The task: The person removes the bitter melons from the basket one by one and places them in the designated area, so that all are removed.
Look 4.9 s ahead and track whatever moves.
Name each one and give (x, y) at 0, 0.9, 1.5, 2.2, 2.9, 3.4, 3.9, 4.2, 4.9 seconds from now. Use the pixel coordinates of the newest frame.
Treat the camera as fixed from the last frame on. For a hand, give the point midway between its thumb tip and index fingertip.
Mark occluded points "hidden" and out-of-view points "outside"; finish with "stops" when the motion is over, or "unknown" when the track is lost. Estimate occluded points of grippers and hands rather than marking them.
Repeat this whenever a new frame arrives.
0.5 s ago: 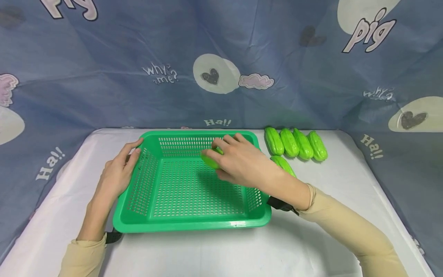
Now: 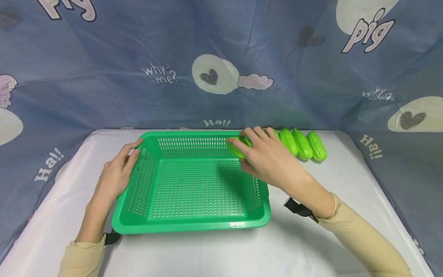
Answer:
green bitter melon: (240, 148) (282, 148) (297, 160) (300, 172) (302, 177) (300, 178) (298, 176) stops
right hand: (232, 148) (267, 149) (283, 158) (284, 161) (287, 168) (288, 171) (286, 168) (286, 167) (288, 165)

